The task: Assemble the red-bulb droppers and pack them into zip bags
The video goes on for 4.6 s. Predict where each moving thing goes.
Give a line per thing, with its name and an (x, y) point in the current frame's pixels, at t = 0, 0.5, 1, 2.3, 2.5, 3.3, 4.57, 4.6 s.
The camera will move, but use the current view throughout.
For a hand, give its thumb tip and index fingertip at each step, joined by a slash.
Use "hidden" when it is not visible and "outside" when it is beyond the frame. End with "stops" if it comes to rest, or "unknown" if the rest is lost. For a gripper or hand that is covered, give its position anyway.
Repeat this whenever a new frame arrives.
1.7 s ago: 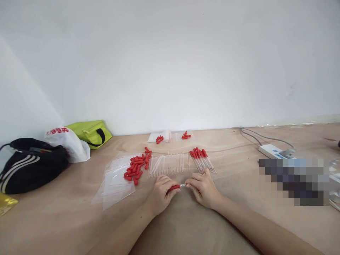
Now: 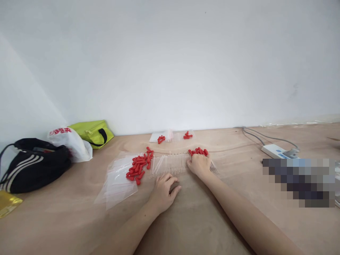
red rubber bulb: hidden hidden hidden (178, 183) (177, 183) (182, 189) (186, 164) (189, 161)
clear glass dropper tube: hidden hidden (193, 160) (188, 183) (188, 183) (189, 187) (193, 173) (195, 170)
left hand: (179, 187)/(179, 185) (176, 185)/(176, 182) (144, 170)/(142, 171) (179, 184)/(179, 185) (180, 185)/(181, 183) (183, 190)/(184, 192) (177, 186)/(179, 171) (177, 186)/(178, 170)
right hand: (191, 159)/(192, 160) (191, 159)/(193, 161) (195, 161)/(197, 165) (195, 181)/(196, 185) (195, 181)/(196, 185) (195, 184)/(195, 188) (194, 175)/(196, 180) (195, 172)/(196, 177)

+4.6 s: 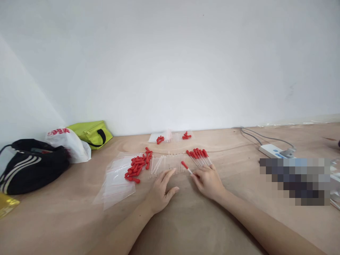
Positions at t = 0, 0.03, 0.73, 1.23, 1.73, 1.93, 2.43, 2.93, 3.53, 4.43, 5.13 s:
red rubber bulb: (184, 164) (187, 161) (186, 153) (183, 154) stops
clear glass dropper tube: (191, 173) (193, 170) hidden hidden hidden (189, 163) stops
red rubber bulb: hidden hidden hidden hidden hidden hidden (176, 185) (177, 183) (179, 188) (177, 182) (188, 153)
clear glass dropper tube: hidden hidden hidden hidden (184, 156) (190, 165) (192, 179) (188, 183) (187, 186) (186, 183) hidden
left hand: (175, 186)/(178, 171) (175, 186)/(177, 170) (176, 188)/(179, 187) (176, 187)/(177, 186) (147, 166)/(144, 169) (147, 166)/(146, 169) (174, 188)/(177, 185) (179, 184)/(180, 185) (182, 188)/(183, 192) (177, 184)/(180, 178) (176, 186)/(177, 186)
right hand: (193, 175)/(194, 180) (194, 172)/(194, 177) (189, 159)/(192, 163) (187, 159)/(187, 162) (186, 159)/(189, 161) (194, 168)/(195, 171) (199, 180)/(193, 181) (195, 182)/(191, 185) (199, 184)/(189, 186) (190, 182)/(189, 186) (188, 159)/(189, 160)

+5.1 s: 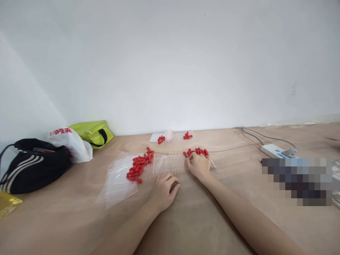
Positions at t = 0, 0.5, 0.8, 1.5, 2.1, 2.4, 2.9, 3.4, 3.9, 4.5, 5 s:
red rubber bulb: hidden hidden hidden (175, 177) (177, 182) (177, 183) (181, 187) (180, 191) (182, 188) (186, 154) hidden
clear glass dropper tube: hidden hidden (189, 161) (194, 176) (190, 180) (188, 182) (188, 185) (189, 189) (187, 188) hidden hidden
left hand: (178, 185)/(179, 186) (178, 185)/(178, 186) (153, 177)/(154, 177) (174, 180)/(176, 178) (180, 185)/(182, 181) (180, 184)/(184, 184) (183, 187)/(185, 191) (184, 192)/(184, 195) (181, 188)/(186, 186) (176, 186)/(180, 178) (175, 183)/(176, 181)
right hand: (189, 159)/(191, 160) (184, 162)/(187, 164) (191, 163)/(193, 167) (200, 177)/(198, 180) (197, 182)/(192, 183) (197, 183)/(190, 183) (201, 183)/(191, 184) (194, 187)/(192, 193) (190, 190)/(194, 195) (188, 158)/(193, 163) (185, 161)/(188, 163)

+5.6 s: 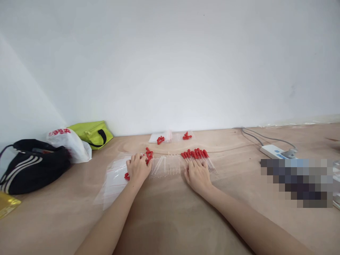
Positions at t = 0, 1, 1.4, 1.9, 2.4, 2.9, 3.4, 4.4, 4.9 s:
red rubber bulb: hidden (174, 188) (175, 184) (178, 190) (176, 192) (178, 190) (189, 153) hidden hidden
clear glass dropper tube: (185, 163) (190, 176) (186, 183) (185, 188) (186, 191) (185, 190) (194, 161) hidden hidden
left hand: (152, 159)/(147, 161) (175, 190)/(177, 184) (177, 184)/(179, 187) (179, 189)/(182, 194) (179, 192)/(181, 195) (180, 190)/(180, 194) (173, 185)/(175, 178) (160, 175)/(160, 176) (136, 175)/(137, 175)
right hand: (188, 168)/(189, 169) (199, 179)/(192, 180) (194, 184)/(190, 186) (195, 184)/(187, 188) (192, 190)/(189, 194) (188, 188)/(187, 193) (195, 161)/(195, 164) (180, 162)/(182, 166) (188, 165)/(190, 168)

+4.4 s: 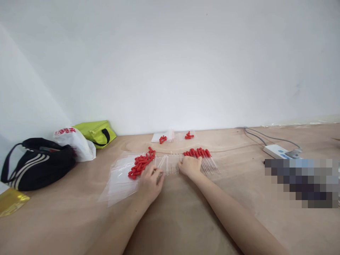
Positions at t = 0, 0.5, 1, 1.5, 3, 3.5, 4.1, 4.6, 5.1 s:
red rubber bulb: hidden (136, 174) (175, 186) (177, 183) (179, 189) (196, 152) hidden hidden hidden
clear glass dropper tube: hidden (188, 161) (193, 179) (189, 180) (187, 187) (201, 161) hidden hidden hidden
red rubber bulb: hidden hidden (150, 171) (150, 171) (150, 171) (150, 171) (150, 171) (150, 170) (170, 177)
left hand: (163, 174)/(163, 175) (139, 173)/(140, 174) (177, 187)/(178, 186) (180, 184)/(181, 184) (183, 189)/(183, 193) (176, 185)/(179, 178) (175, 182)/(176, 182) (151, 169)/(148, 173) (170, 179)/(169, 181)
right hand: (182, 162)/(184, 165) (191, 164)/(192, 167) (198, 181)/(199, 183) (196, 183)/(191, 183) (191, 185)/(190, 191) (202, 162)/(200, 163) (187, 161)/(189, 164) (182, 162)/(184, 164) (185, 166)/(186, 168)

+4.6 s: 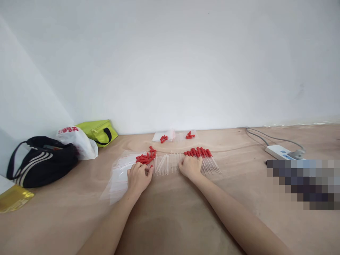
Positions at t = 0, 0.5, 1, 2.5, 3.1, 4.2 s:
red rubber bulb: (150, 169) (170, 176) (179, 183) (180, 188) (180, 188) (201, 148)
clear glass dropper tube: hidden (181, 160) (192, 179) (191, 187) (189, 187) (206, 157)
left hand: (152, 168)/(149, 172) (171, 178)/(170, 180) (180, 183)/(183, 182) (185, 189)/(184, 191) (185, 189)/(185, 191) (178, 182)/(178, 185)
right hand: (183, 162)/(185, 164) (186, 165)/(186, 167) (204, 180)/(194, 179) (198, 185)/(195, 190) (194, 184)/(194, 192) (202, 156)/(203, 158)

